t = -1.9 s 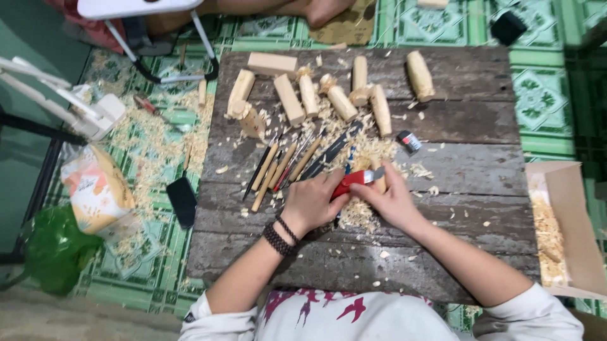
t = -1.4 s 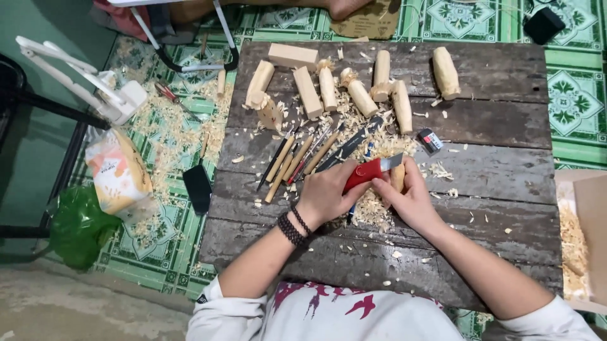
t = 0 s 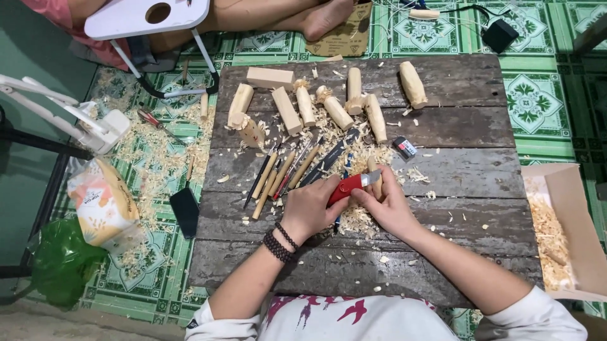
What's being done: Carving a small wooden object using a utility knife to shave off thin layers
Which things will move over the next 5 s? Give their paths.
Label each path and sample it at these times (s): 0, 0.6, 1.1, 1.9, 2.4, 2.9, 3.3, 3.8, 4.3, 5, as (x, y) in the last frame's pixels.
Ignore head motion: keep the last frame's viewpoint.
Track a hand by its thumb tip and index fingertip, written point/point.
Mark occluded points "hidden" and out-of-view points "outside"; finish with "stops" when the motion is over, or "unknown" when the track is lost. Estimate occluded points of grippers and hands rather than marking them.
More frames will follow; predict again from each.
red utility knife: (350, 185) (353, 179) (354, 172) (355, 186) (351, 183) (349, 183) (351, 188) (349, 187) (349, 181) (350, 178)
right hand: (351, 189)/(361, 173) (351, 183)/(361, 183) (358, 175)/(365, 182) (358, 194)/(368, 163) (355, 189)/(361, 162) (362, 192)/(365, 161) (354, 198)/(361, 161) (354, 193)/(365, 175) (350, 181)/(359, 175) (358, 180)/(365, 176)

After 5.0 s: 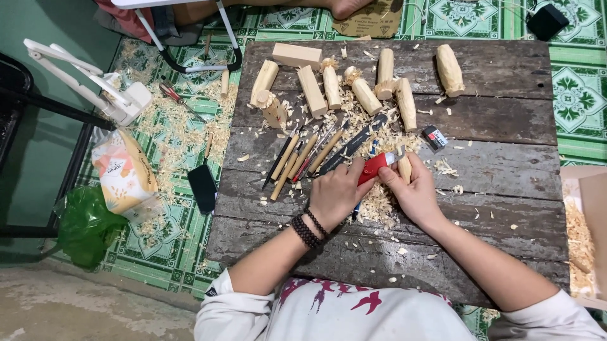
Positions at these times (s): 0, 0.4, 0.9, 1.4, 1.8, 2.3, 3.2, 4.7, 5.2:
red utility knife: (376, 165) (375, 165) (374, 174) (374, 161) (372, 177) (375, 170) (374, 175) (368, 179) (373, 172)
left hand: (379, 183)/(360, 168) (377, 182)/(359, 171) (375, 190)/(361, 175) (378, 179)/(359, 167) (372, 192)/(359, 177) (375, 188)/(360, 175) (374, 190)/(361, 179) (367, 194)/(357, 181) (377, 189)/(362, 179)
right hand: (384, 167)/(391, 163) (377, 167)/(389, 166) (376, 179)/(388, 154) (381, 162)/(385, 173) (380, 182)/(387, 151) (380, 174)/(390, 158) (378, 181)/(388, 161) (374, 186)/(385, 156) (380, 177)/(387, 155)

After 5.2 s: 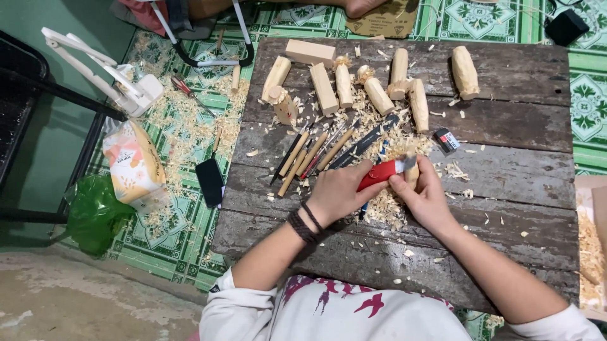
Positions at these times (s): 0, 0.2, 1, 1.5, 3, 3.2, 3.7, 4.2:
right hand: (390, 177)/(399, 156) (387, 178)/(397, 156) (406, 176)/(404, 159) (388, 181)/(398, 160) (396, 184)/(407, 151) (395, 189)/(402, 160) (398, 171)/(402, 166) (405, 163)/(404, 171)

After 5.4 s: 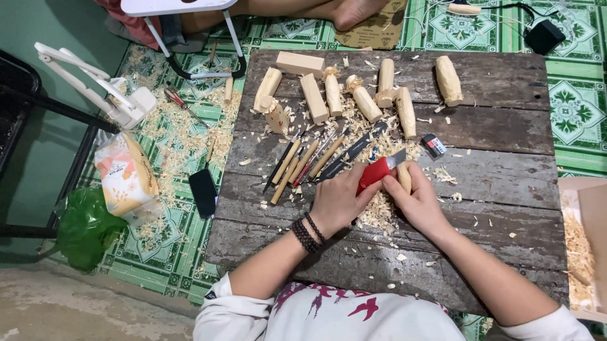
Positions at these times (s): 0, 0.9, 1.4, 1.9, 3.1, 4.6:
red utility knife: (377, 170) (372, 167) (374, 188) (376, 189) (370, 174) (383, 189)
left hand: (382, 185)/(367, 175) (379, 183)/(361, 171) (375, 203)/(364, 190) (376, 203)/(365, 191) (376, 187)/(369, 186) (385, 203)/(371, 193)
right hand: (387, 175)/(390, 175) (384, 175)/(387, 180) (384, 209)/(388, 170) (380, 197)/(390, 176) (399, 184)/(395, 158) (385, 191)/(399, 173)

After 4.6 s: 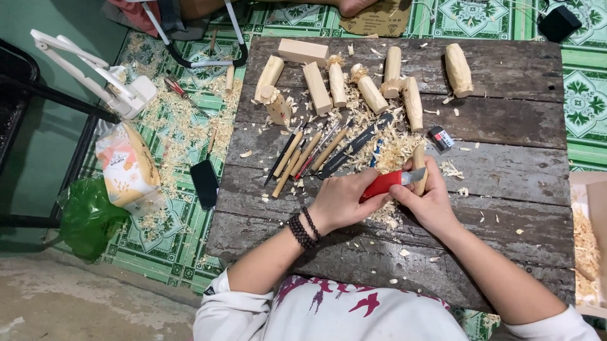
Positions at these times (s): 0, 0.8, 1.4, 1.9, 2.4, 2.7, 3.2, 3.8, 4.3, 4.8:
red utility knife: (388, 183) (388, 175) (385, 180) (384, 172) (386, 175) (386, 166) (384, 178) (382, 179) (383, 173) (380, 181)
left hand: (390, 198)/(376, 187) (391, 191)/(372, 180) (384, 195)/(372, 181) (383, 189)/(368, 177) (385, 192)/(370, 179) (387, 183)/(368, 168) (387, 193)/(371, 181) (384, 196)/(371, 186) (385, 190)/(370, 176) (383, 197)/(369, 186)
right hand: (390, 184)/(405, 166) (402, 175)/(413, 168) (386, 186)/(400, 157) (392, 173)/(401, 160) (395, 179)/(404, 166) (394, 166)/(399, 169) (399, 186)/(401, 154) (387, 189)/(400, 155) (392, 178)/(399, 164) (404, 181)/(403, 160)

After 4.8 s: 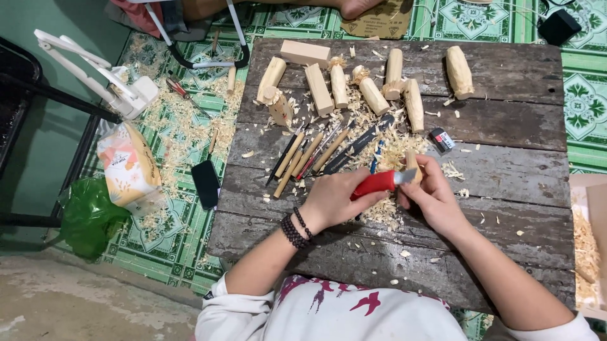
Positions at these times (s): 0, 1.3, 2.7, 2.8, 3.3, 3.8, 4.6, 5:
red utility knife: (380, 182) (387, 183) (385, 175) (385, 177) (386, 177) (390, 165) (385, 183) (388, 175)
left hand: (383, 198)/(370, 188) (389, 199)/(378, 180) (387, 191)/(372, 177) (385, 194)/(371, 179) (389, 194)/(372, 179) (391, 183)/(370, 167) (383, 199)/(371, 185) (385, 192)/(371, 179)
right hand: (404, 182)/(404, 162) (402, 197)/(411, 159) (389, 181)/(399, 168) (388, 186)/(398, 164) (392, 180)/(402, 175) (398, 168)/(401, 183) (380, 190)/(400, 160) (385, 178)/(396, 169)

